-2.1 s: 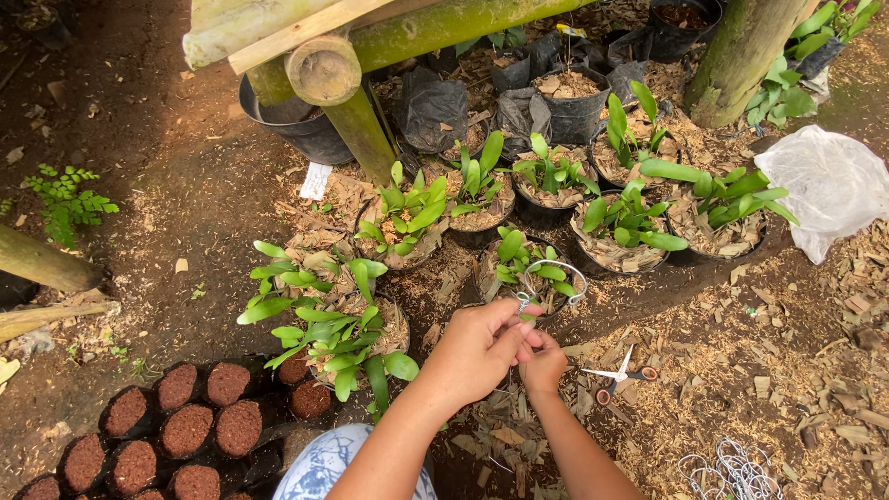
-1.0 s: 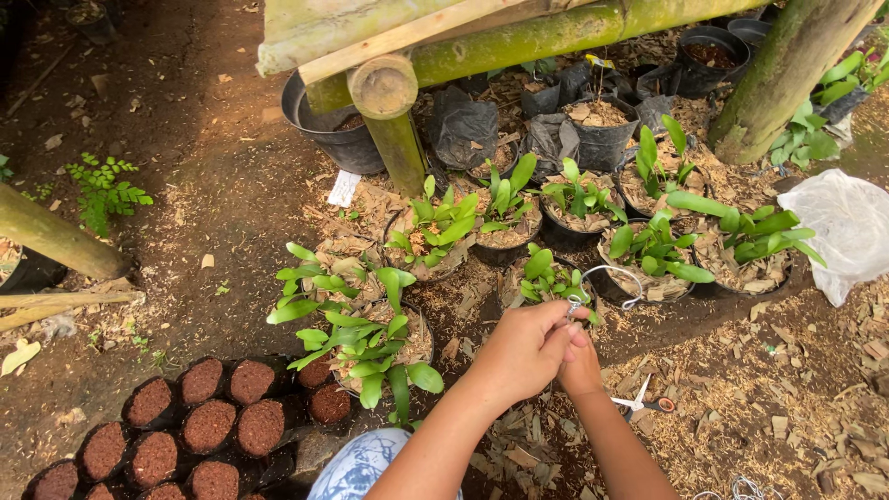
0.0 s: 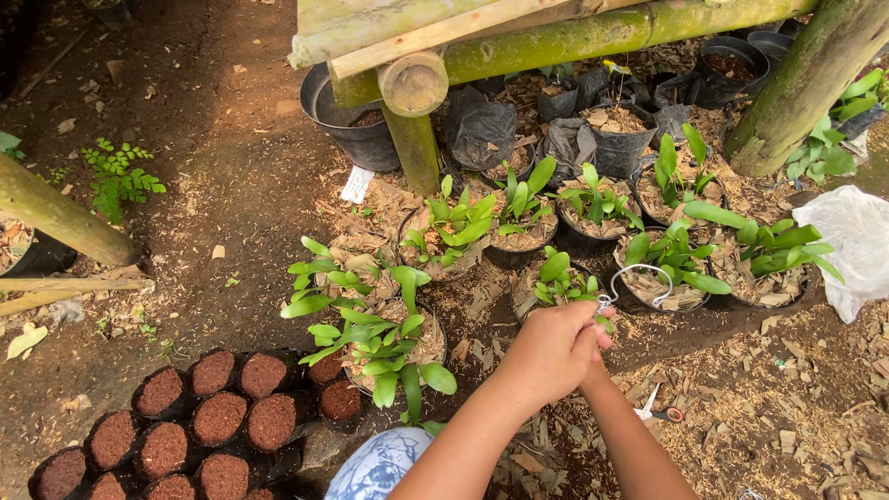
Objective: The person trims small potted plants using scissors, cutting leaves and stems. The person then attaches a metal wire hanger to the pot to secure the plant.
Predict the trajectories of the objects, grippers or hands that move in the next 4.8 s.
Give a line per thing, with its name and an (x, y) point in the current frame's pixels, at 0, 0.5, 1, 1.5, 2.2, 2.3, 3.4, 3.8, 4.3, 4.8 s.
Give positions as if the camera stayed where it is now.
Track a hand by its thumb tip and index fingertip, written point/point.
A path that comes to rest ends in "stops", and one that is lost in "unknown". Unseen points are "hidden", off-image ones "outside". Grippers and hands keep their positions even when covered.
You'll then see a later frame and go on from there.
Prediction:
metal wire hanger with hook: (603, 303) (583, 287) (576, 281) (570, 275) (582, 279) (582, 279) (568, 273) (567, 304) (588, 332) (586, 306)
small leafy plant in black pot: (563, 290) (563, 290) (563, 290) (563, 290) (563, 290) (563, 290) (563, 290) (586, 318) (586, 307) (590, 304)
left hand: (591, 330)/(603, 324) (576, 309)/(590, 296) (578, 302)/(591, 288) (578, 296)/(589, 281) (594, 302)/(604, 288) (594, 300)/(605, 286) (580, 298)/(590, 282) (562, 330)/(574, 317) (590, 363)/(597, 347) (589, 337)/(593, 318)
right hand: (543, 318)/(537, 310) (548, 341)/(548, 322) (554, 347)/(556, 325) (554, 345)/(561, 329) (568, 332)/(564, 311) (561, 336)/(560, 317) (550, 342)/(541, 318) (573, 349)/(569, 340) (628, 315)/(617, 313) (641, 328)/(648, 315)

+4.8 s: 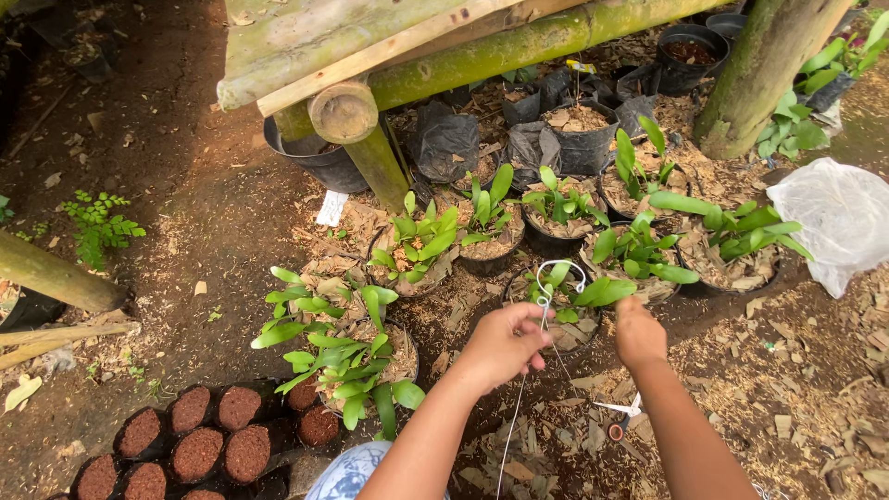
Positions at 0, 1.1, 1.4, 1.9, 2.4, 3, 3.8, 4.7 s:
metal wire hanger with hook: (543, 307) (556, 284) (555, 287) (552, 286) (576, 287) (569, 287) (566, 282) (559, 279)
left hand: (547, 338)/(552, 318) (557, 308)/(561, 289) (555, 308)/(557, 290) (553, 310)/(555, 289) (572, 317)/(575, 293) (568, 314)/(570, 292) (568, 311)/(568, 288) (560, 308)/(560, 288)
right hand: (614, 322)/(620, 309) (517, 444)/(519, 441) (494, 441)/(500, 439) (492, 425)/(496, 423) (514, 383)/(517, 382) (522, 359)/(524, 358) (523, 348)/(529, 345) (537, 375)/(537, 360)

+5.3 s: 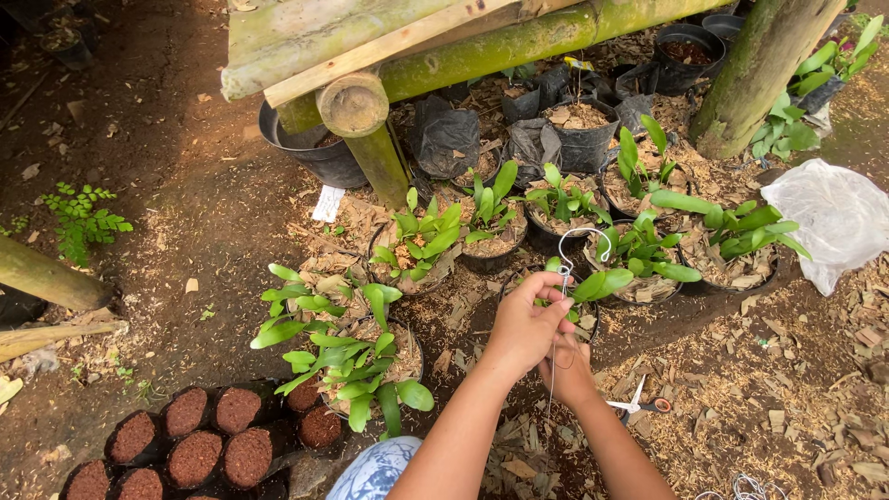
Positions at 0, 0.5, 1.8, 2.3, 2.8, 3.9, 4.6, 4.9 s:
metal wire hanger with hook: (564, 278) (550, 266) (536, 254) (535, 256) (545, 262) (520, 252) (519, 254) (501, 241)
small leafy plant in black pot: (567, 307) (567, 307) (567, 307) (567, 307) (567, 307) (554, 312) stops
left hand: (569, 304)/(570, 285) (558, 290)/(554, 269) (543, 279)/(540, 257) (544, 281)/(539, 259) (554, 285)/(551, 263) (529, 273)/(527, 253) (528, 273)/(526, 255) (512, 258)/(508, 242)
right hand: (534, 358)/(527, 335) (538, 369)/(532, 351) (539, 371)/(543, 364) (539, 370)/(530, 357) (532, 367)/(528, 357) (542, 375)/(532, 356) (538, 366)/(534, 363) (537, 362)/(535, 355)

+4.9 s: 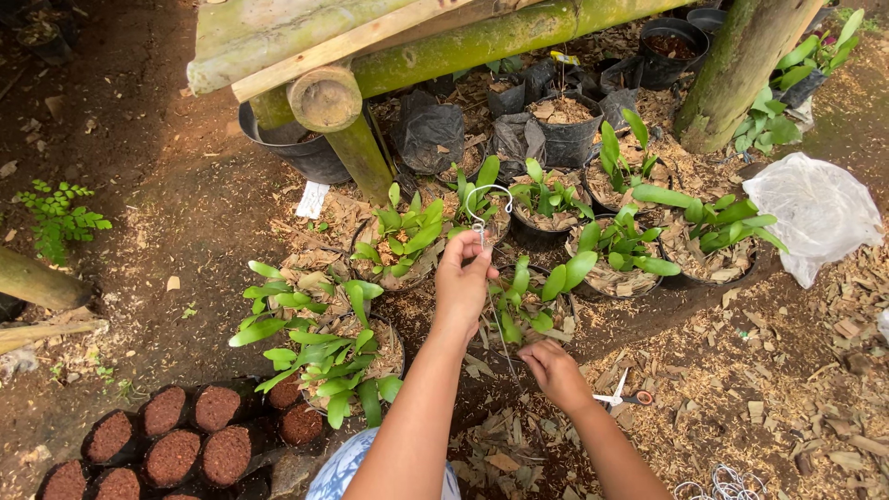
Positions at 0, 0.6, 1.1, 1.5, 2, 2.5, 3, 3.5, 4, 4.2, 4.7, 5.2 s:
metal wire hanger with hook: (481, 236) (498, 228) (483, 225) (488, 226) (498, 233) (500, 266) (518, 251) (506, 247) (527, 233) (526, 234) (592, 215) (558, 247)
left hand: (490, 252)/(487, 237) (503, 243)/(500, 227) (491, 239)/(486, 222) (495, 240)/(491, 224) (506, 250)/(504, 234) (508, 285)/(513, 263) (526, 269)/(532, 244) (522, 260)/(527, 232) (473, 270)/(467, 270) (482, 293)/(480, 306) (499, 334)/(510, 340) (535, 355)/(523, 380)
right hand: (517, 356)/(516, 349) (516, 364)/(519, 355) (508, 360)/(513, 357) (518, 372)/(519, 363) (523, 351)/(521, 346) (571, 317)/(561, 300) (537, 414)/(526, 404) (530, 456)/(534, 452) (532, 450)/(542, 449) (529, 453)/(543, 450) (565, 406)/(580, 417) (564, 383)/(573, 387)

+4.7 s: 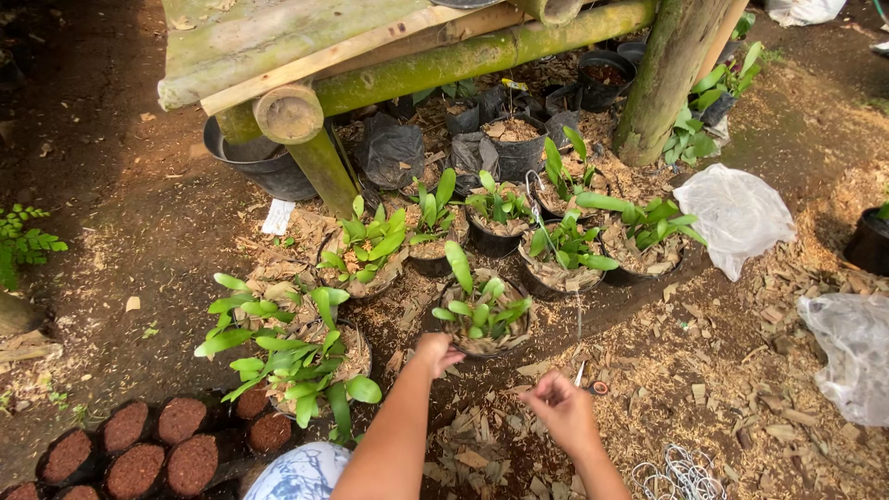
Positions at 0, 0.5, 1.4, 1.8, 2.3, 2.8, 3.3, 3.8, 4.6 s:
metal wire hanger with hook: (538, 218) (511, 249) (516, 294) (506, 299) (510, 276) (510, 296) (504, 270) (510, 250) (517, 261)
left hand: (459, 329)/(470, 335) (492, 346)/(484, 372) (485, 353)/(502, 344) (484, 353)/(495, 347) (483, 354)/(493, 348) (489, 351)/(496, 344) (498, 350)/(496, 339) (500, 352)/(497, 345) (495, 353)/(498, 349)
right hand: (523, 394)/(536, 402) (522, 374)/(530, 376) (506, 382)/(503, 374) (501, 377)/(498, 369) (500, 373)/(498, 367) (492, 361)/(496, 357) (501, 364)/(500, 358) (499, 357)/(498, 343) (501, 388)/(498, 368)

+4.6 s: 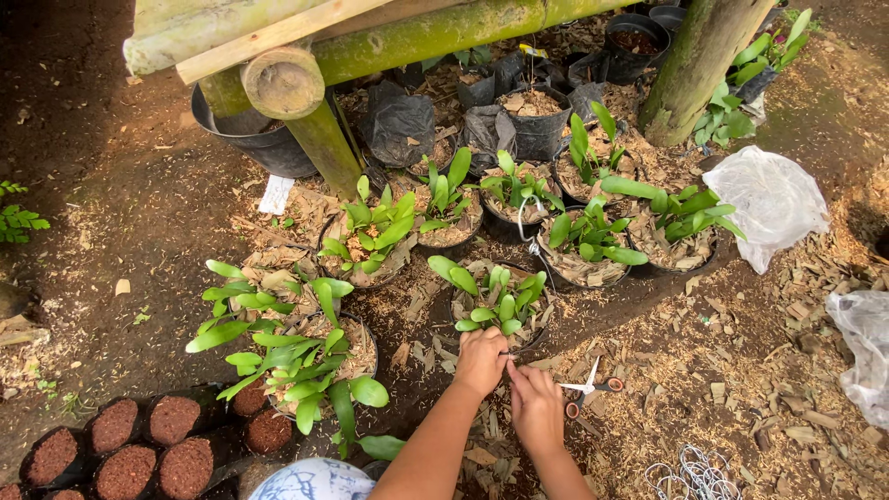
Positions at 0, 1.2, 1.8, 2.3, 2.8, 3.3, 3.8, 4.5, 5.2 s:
metal wire hanger with hook: (535, 250) (543, 215) (734, 187) (770, 245) (806, 304) (843, 365) outside hidden hidden
small leafy plant in black pot: (499, 307) (500, 301) (561, 353) (657, 448) (692, 476) outside outside outside outside
left hand: (511, 351)/(514, 347) (508, 345)/(514, 336) (544, 406)/(560, 393) outside outside (834, 377)/(795, 328) outside unknown
right hand: (514, 385)/(511, 364) (532, 230)/(537, 229) (779, 151)/(733, 167) (840, 173)/(796, 183) (860, 297)/(804, 298) (862, 269)/(835, 294) outside unknown

